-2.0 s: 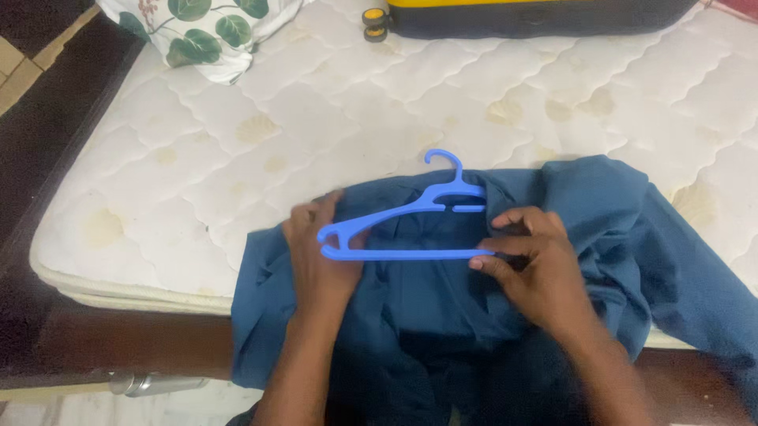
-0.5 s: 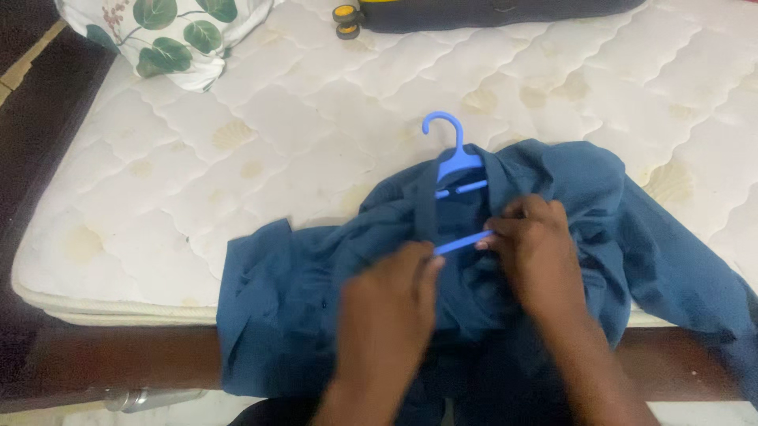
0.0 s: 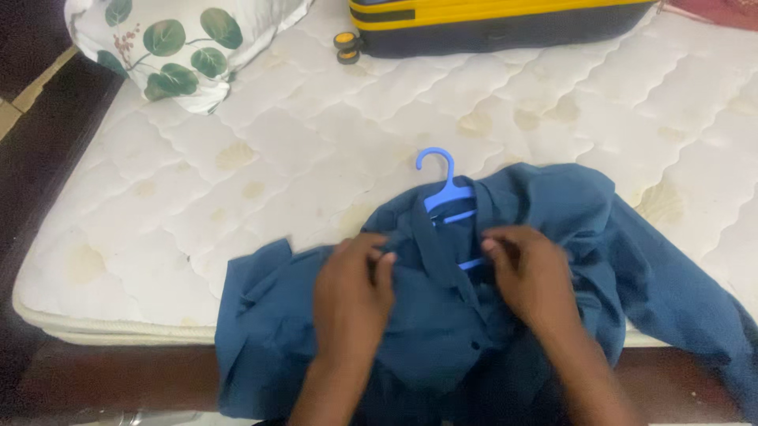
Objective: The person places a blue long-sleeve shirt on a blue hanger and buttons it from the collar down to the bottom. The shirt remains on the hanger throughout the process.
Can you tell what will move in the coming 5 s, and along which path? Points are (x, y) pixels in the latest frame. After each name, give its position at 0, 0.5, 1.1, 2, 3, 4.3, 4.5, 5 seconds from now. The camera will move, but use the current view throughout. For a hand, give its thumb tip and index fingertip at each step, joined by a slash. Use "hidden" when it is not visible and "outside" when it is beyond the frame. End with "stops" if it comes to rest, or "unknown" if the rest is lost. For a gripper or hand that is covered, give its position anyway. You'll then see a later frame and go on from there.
blue long-sleeve shirt: (450, 314) (442, 318) (459, 393) outside (501, 422) (462, 335) (464, 339) (471, 338)
blue plastic hanger: (450, 195) (450, 195) (525, 196) hidden (480, 222) (454, 196) stops
left hand: (394, 262)/(382, 247) (371, 272)/(363, 246) (304, 268)/(294, 219) unknown
right hand: (492, 245)/(489, 237) (509, 243)/(511, 207) (642, 255)/(630, 220) unknown

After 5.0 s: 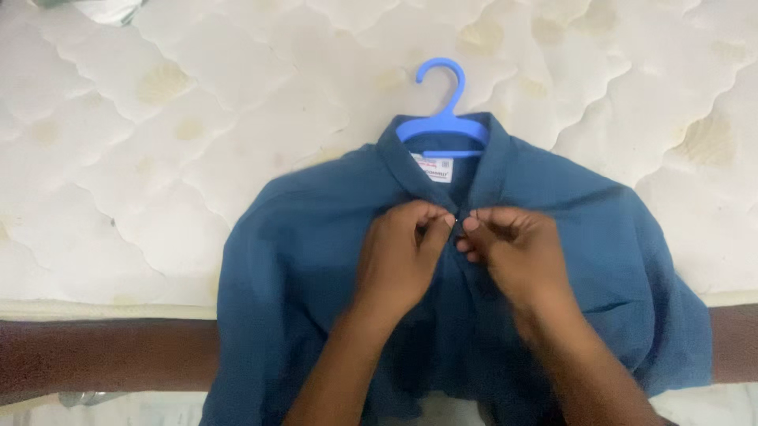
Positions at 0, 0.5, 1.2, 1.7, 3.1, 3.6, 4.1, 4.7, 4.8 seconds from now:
left hand: (449, 217)/(446, 222) (448, 213)/(446, 219) (446, 205)/(441, 218) (449, 212)/(443, 227) (442, 220)/(432, 230) (431, 289)/(420, 282) (453, 285)/(452, 290) stops
right hand: (466, 220)/(459, 222) (466, 219)/(459, 220) (465, 224)/(457, 220) (465, 224)/(458, 221) (470, 261)/(485, 257) (480, 292)/(490, 290) (470, 294)/(466, 293) (476, 293)/(471, 289) (478, 293)/(471, 289)

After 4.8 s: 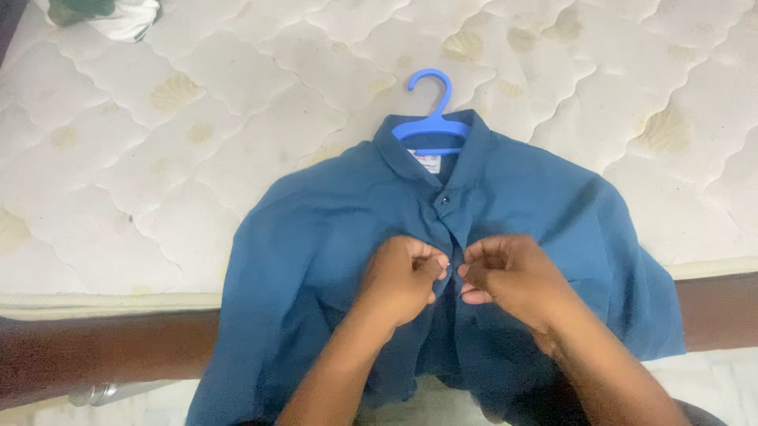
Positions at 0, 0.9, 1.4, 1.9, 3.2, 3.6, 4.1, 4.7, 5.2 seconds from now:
blue long-sleeve shirt: (450, 278) (448, 278) (448, 282) (448, 282) (435, 264) (432, 214) (422, 206) (426, 195) (422, 198)
blue plastic hanger: (434, 125) (434, 125) (434, 125) (434, 125) (426, 117) (430, 15) (403, 40) stops
left hand: (442, 260)/(443, 266) (445, 257)/(442, 270) (454, 261)/(444, 271) (446, 252)/(442, 273) (338, 175)/(329, 164) (323, 118)/(309, 104) (398, 200)/(395, 195) (416, 200)/(412, 200) (407, 198)/(408, 205)
right hand: (465, 270)/(460, 268) (462, 267)/(455, 268) (458, 267)/(456, 268) (460, 262)/(459, 268) (492, 173)/(512, 144) (507, 119)/(525, 83) (453, 167)/(457, 155) (433, 202)/(445, 201) (428, 210)/(442, 207)

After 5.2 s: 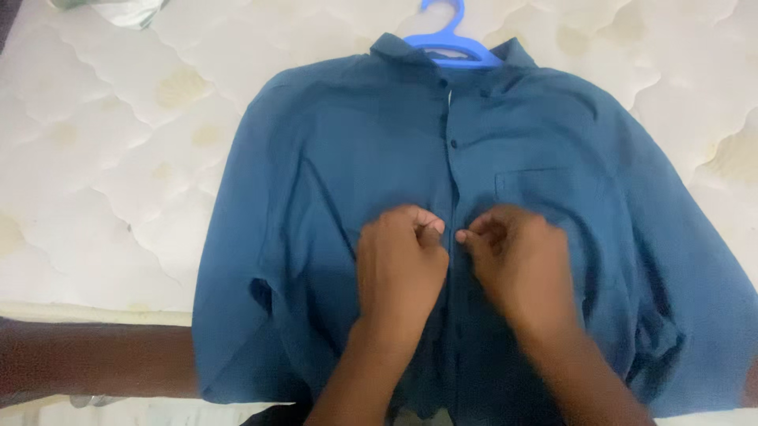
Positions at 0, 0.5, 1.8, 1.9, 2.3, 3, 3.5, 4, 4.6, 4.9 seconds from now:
blue long-sleeve shirt: (454, 225) (463, 223) (462, 228) (462, 227) (458, 230) (462, 244) (469, 256) (472, 261) (479, 254) (481, 256)
left hand: (436, 222)/(436, 230) (443, 218)/(442, 228) (462, 220)/(458, 239) (468, 223)/(458, 239) (456, 225)/(454, 238) (447, 232)/(441, 236) (444, 328)/(443, 321) (447, 325)/(440, 316) (474, 332)/(472, 333) (477, 327)/(476, 334)
right hand: (459, 237)/(475, 233) (478, 236)/(481, 228) (478, 243)/(469, 239) (477, 246)/(464, 240) (473, 237)/(468, 240) (471, 252)/(477, 250) (477, 339)/(498, 336) (478, 338)/(489, 308) (500, 329)/(496, 329) (499, 332)/(493, 329)

